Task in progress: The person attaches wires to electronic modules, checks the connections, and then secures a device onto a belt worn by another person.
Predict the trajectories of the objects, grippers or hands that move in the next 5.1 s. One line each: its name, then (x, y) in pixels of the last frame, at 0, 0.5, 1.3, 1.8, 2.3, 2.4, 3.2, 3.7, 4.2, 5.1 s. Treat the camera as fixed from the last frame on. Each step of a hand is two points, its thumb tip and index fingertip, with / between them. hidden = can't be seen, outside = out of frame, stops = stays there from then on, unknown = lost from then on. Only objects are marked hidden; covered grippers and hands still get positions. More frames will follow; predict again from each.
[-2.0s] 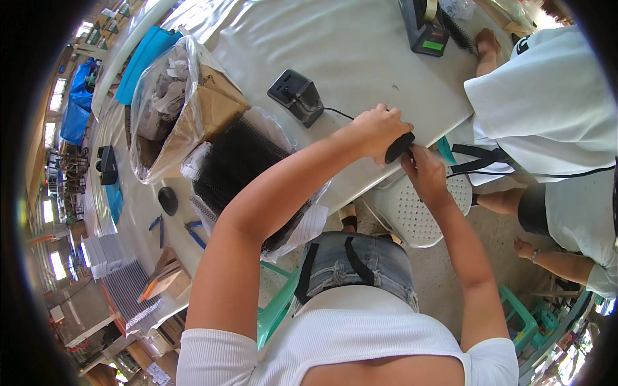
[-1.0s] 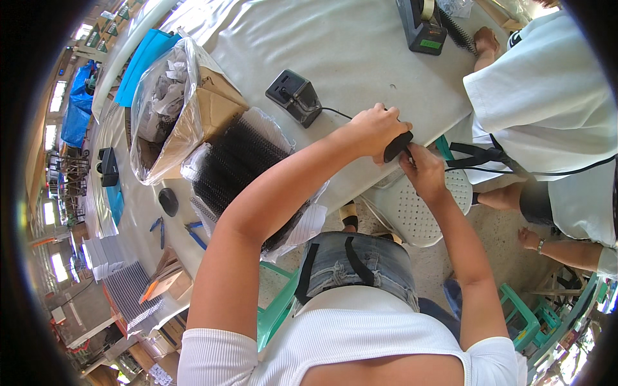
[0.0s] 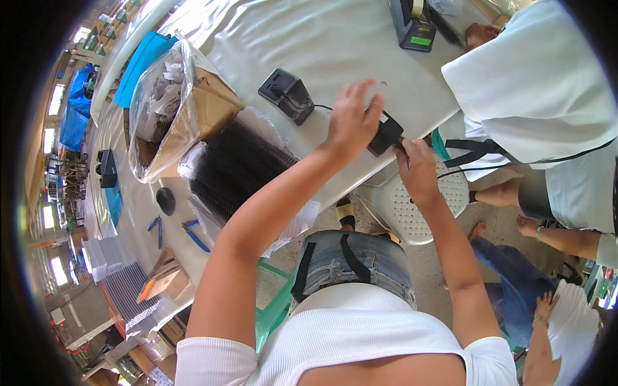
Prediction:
black electronic module with fan grille: (383, 132) (378, 129) (380, 133) (382, 132) (379, 130) (379, 130) (379, 130) (381, 128) (413, 128) (457, 170)
dark rectangular power bank: (287, 96) (287, 96) (287, 96) (287, 96) (287, 96) (287, 96) (289, 92) (290, 98) (324, 104) (369, 110)
long black cable: (454, 173) (454, 170) (440, 142) (433, 139) (439, 167) stops
left hand: (385, 102)/(374, 84) (387, 160)/(347, 119) (386, 160)/(354, 127) (385, 162)/(356, 126) (387, 164)/(345, 126) (382, 162)/(334, 128) (314, 104)/(290, 89) (311, 102)/(290, 89) (322, 98)/(314, 98) (317, 98)/(364, 81)
right hand: (399, 151)/(402, 138) (399, 152)/(404, 140) (397, 155)/(403, 147) (397, 156)/(403, 144) (399, 164)/(414, 144) (404, 166)/(424, 138) (373, 164)/(408, 110) (376, 153)/(404, 115) (399, 156)/(444, 119) (439, 212)/(491, 148)

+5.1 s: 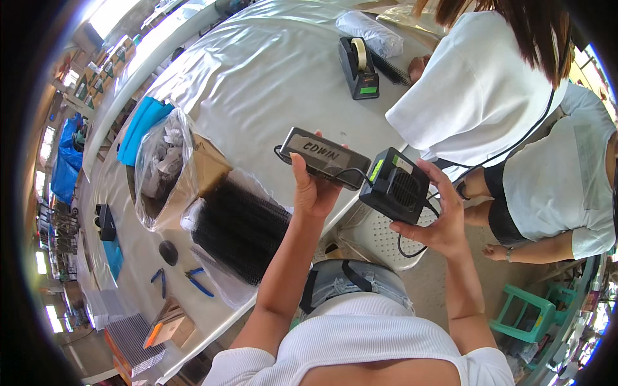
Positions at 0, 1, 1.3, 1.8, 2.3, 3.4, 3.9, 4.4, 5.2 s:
black electronic module with fan grille: (395, 185) (386, 188) (380, 187) (358, 189) (360, 184) stops
dark rectangular power bank: (325, 158) (347, 171) (346, 165) (323, 165) (321, 171) (307, 177) stops
long black cable: (406, 255) (406, 255) (406, 255) (406, 255) (406, 255) (406, 255) (396, 214) (393, 206) (393, 201)
left hand: (287, 156)/(321, 136) (320, 170)/(356, 160) (314, 181)/(358, 164) (326, 165)/(332, 163) (325, 170)/(321, 173) (350, 207)/(350, 162) stops
right hand: (395, 222)/(422, 161) (386, 220)/(411, 166) (371, 219)/(407, 166) (358, 213)/(377, 169) (363, 209)/(372, 166) (370, 204)/(369, 161) (379, 189)/(378, 178) (379, 190)/(379, 179) (379, 194)/(377, 180)

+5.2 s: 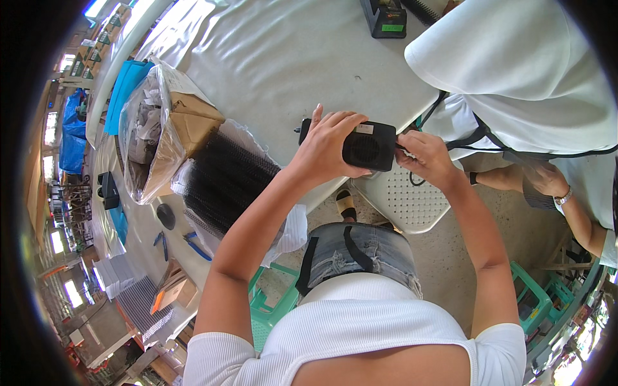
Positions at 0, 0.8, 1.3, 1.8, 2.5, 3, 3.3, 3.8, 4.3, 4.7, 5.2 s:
black electronic module with fan grille: (369, 146) (369, 144) (371, 143) (373, 143) (371, 143) (378, 158) (399, 188) (467, 250) (525, 250) (544, 240) (538, 192)
dark rectangular power bank: (307, 131) (307, 131) (308, 131) (309, 131) (328, 131) (343, 129) (375, 138) (488, 204) (542, 212) (551, 203) (543, 167)
long black cable: (415, 184) (418, 187) (417, 191) (413, 198) (413, 198) (413, 198) (413, 198) (413, 198) (413, 198) (492, 289) (439, 238)
right hand: (398, 158)/(398, 141) (402, 148)/(400, 138) (400, 149)/(401, 140) (364, 133)/(357, 114) (354, 117)/(353, 131) (371, 129)/(368, 137) (401, 165)/(388, 130) (497, 250)/(484, 211) (547, 243)/(541, 232) (561, 228)/(555, 221) (553, 186)/(541, 172)

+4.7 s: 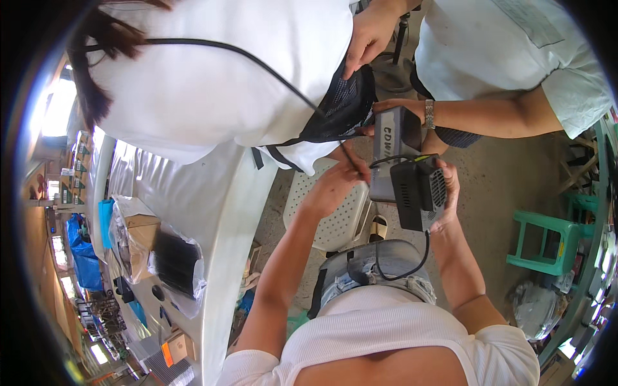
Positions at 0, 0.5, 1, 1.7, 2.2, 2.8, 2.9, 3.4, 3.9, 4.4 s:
black electronic module with fan grille: (419, 193) (378, 147) (363, 130) (352, 141) (355, 133) (358, 126) (356, 127) (352, 123) (351, 134) (352, 137)
dark rectangular power bank: (395, 147) (364, 119) (370, 100) hidden hidden hidden hidden hidden hidden hidden
long black cable: (391, 278) (280, 250) (280, 250) (280, 250) (280, 250) (280, 250) (280, 250) (280, 250) (292, 238) (292, 228)
left hand: (349, 173)/(360, 159) (353, 171)/(327, 124) (351, 168)/(345, 160) (346, 164)/(344, 157) (336, 170)/(336, 152) (323, 167)/(318, 147) (330, 166)/(318, 139) (337, 166)/(328, 156) (328, 167)/(328, 163) (333, 176)/(325, 161)
right hand: (442, 161)/(424, 159) (399, 125)/(367, 125) (384, 110)/(360, 113) (363, 119)/(357, 121) (367, 116)/(362, 121) (373, 113)/(369, 111) (371, 113)/(369, 109) (349, 137)/(355, 124) (355, 160)/(376, 136) (361, 157)/(368, 127)

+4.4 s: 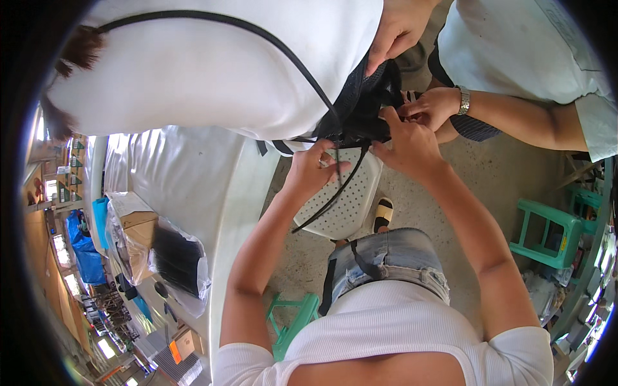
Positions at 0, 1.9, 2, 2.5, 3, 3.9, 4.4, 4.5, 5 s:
long black cable: (301, 227) (347, 168) (339, 169) (342, 169) (338, 173) (338, 192) (306, 193) stops
left hand: (346, 167)/(336, 149) (331, 155)/(334, 139) (333, 149)/(338, 134) (345, 133)/(351, 126) (343, 137)/(346, 128) (371, 151)/(367, 136) (372, 136)/(347, 119) (373, 139)/(348, 124) (372, 132)/(347, 122)
right hand: (378, 146)/(386, 113) (365, 149)/(386, 113) (359, 150)/(383, 112) (389, 120)/(393, 105) (391, 111)/(395, 114) (381, 120)/(394, 120) (388, 109)/(395, 108) (389, 113)/(397, 113) (383, 110)/(393, 111)

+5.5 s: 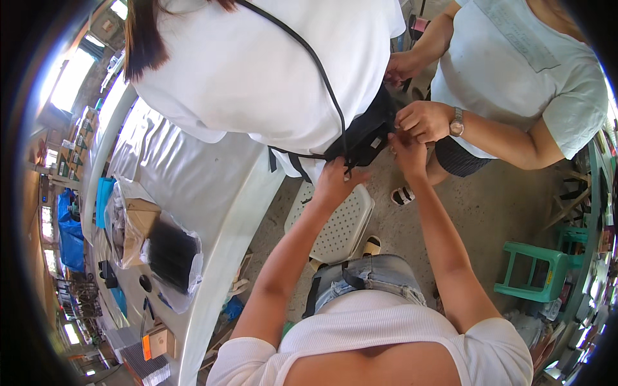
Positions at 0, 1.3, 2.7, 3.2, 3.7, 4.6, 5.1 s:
long black cable: (346, 159) (312, 209) (300, 189) stops
left hand: (364, 175)/(348, 164) (342, 163)/(328, 152) (347, 170)/(351, 162) (348, 165)/(344, 163) (348, 156)/(336, 156) (371, 161)/(357, 150) (358, 164)/(355, 160)
right hand: (388, 135)/(394, 136) (347, 169)/(350, 172) (398, 130)/(390, 131) (397, 132)/(384, 133) (391, 135)/(393, 126) (387, 143)/(382, 145) (390, 145)/(383, 148)

